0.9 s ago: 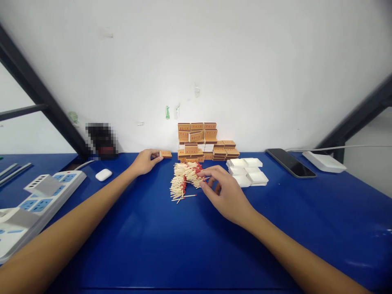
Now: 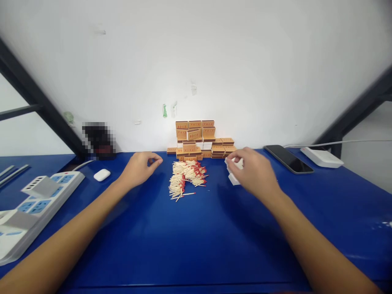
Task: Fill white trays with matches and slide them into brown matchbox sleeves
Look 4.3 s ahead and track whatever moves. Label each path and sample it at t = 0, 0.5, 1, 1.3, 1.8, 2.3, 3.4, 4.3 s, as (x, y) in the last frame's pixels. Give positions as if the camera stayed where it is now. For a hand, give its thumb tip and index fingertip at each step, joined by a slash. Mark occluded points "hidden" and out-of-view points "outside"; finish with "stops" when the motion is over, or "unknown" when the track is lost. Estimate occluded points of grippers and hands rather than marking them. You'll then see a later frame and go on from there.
white matchbox tray: hidden (244, 163) (195, 207) stops
small bunch of red-tipped matches: hidden hidden hidden hidden hidden (195, 179) (191, 183) (191, 204)
left hand: (162, 161)/(162, 163) (170, 177)/(171, 174) (179, 205)/(166, 192) (178, 213)/(153, 197) (185, 220)/(161, 204) (184, 215)/(163, 204) (194, 216)/(190, 195) (193, 215)/(187, 203)
right hand: (231, 160)/(229, 162) (238, 162)/(236, 165) (197, 204)/(197, 209) (182, 190)/(182, 188) (194, 179)/(189, 173) (190, 174)/(192, 174) (190, 187)/(197, 188) (193, 204)/(194, 203)

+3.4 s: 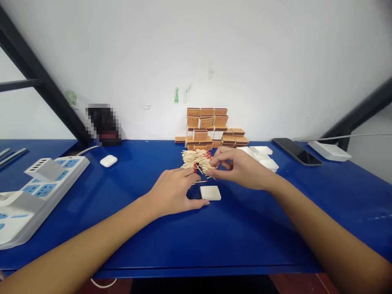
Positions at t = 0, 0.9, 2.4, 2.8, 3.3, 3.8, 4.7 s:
small bunch of red-tipped matches: (207, 169) (207, 190) (206, 193) stops
left hand: (209, 202)/(203, 182) (208, 201)/(200, 189) stops
right hand: (207, 172)/(212, 174) (209, 189)/(210, 189) (206, 194)/(209, 193) (209, 191)/(206, 196) (207, 194)/(208, 196) (211, 191)/(210, 196) (214, 192)/(204, 198)

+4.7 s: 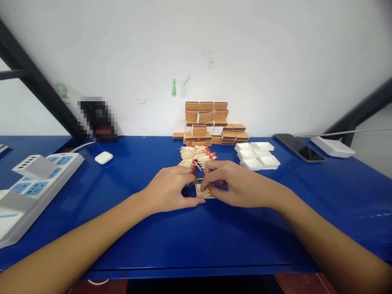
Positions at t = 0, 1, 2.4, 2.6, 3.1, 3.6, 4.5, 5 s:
left hand: (205, 201)/(196, 188) (204, 200)/(196, 188) (203, 197)/(195, 188) (202, 196)/(193, 190) (200, 195)/(196, 188) (198, 193)/(195, 187) (198, 193)/(195, 187) (200, 197)/(199, 188)
right hand: (212, 189)/(201, 196) (213, 187)/(213, 192) (210, 186)/(212, 190) (209, 193)/(200, 202) (214, 186)/(212, 191) (214, 181)/(215, 188) (213, 182)/(215, 189) (216, 167)/(217, 170)

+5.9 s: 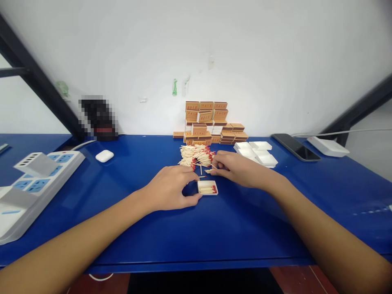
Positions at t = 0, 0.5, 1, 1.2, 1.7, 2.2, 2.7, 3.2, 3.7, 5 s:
small bunch of red-tipped matches: (211, 171) (206, 178) (207, 182) stops
right hand: (211, 170)/(220, 172) (207, 176)/(216, 178) (212, 180)/(214, 183) (208, 183)/(212, 183) (210, 179)/(213, 184) (213, 182)/(214, 185) (217, 181)/(218, 184) (214, 181)/(214, 184) (206, 184)/(208, 187) (214, 181)/(215, 184)

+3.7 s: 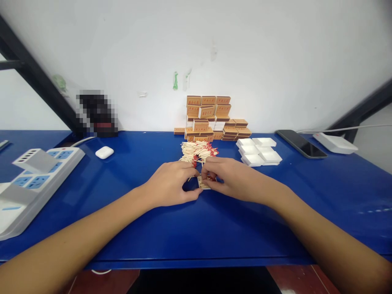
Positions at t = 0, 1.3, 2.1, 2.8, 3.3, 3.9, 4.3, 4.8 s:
right hand: (206, 181)/(208, 184) (214, 178)/(216, 181) (212, 177)/(214, 182) (213, 177)/(212, 182) (216, 180)/(220, 183) (211, 176)/(203, 180) (211, 178)/(205, 184) (209, 181)/(209, 185)

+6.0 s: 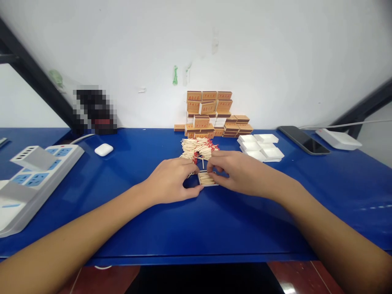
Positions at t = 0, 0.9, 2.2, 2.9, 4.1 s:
right hand: (215, 174)/(214, 177) (211, 175)/(213, 179) (215, 177)/(219, 182) (216, 165)/(221, 167) (211, 173)/(212, 178)

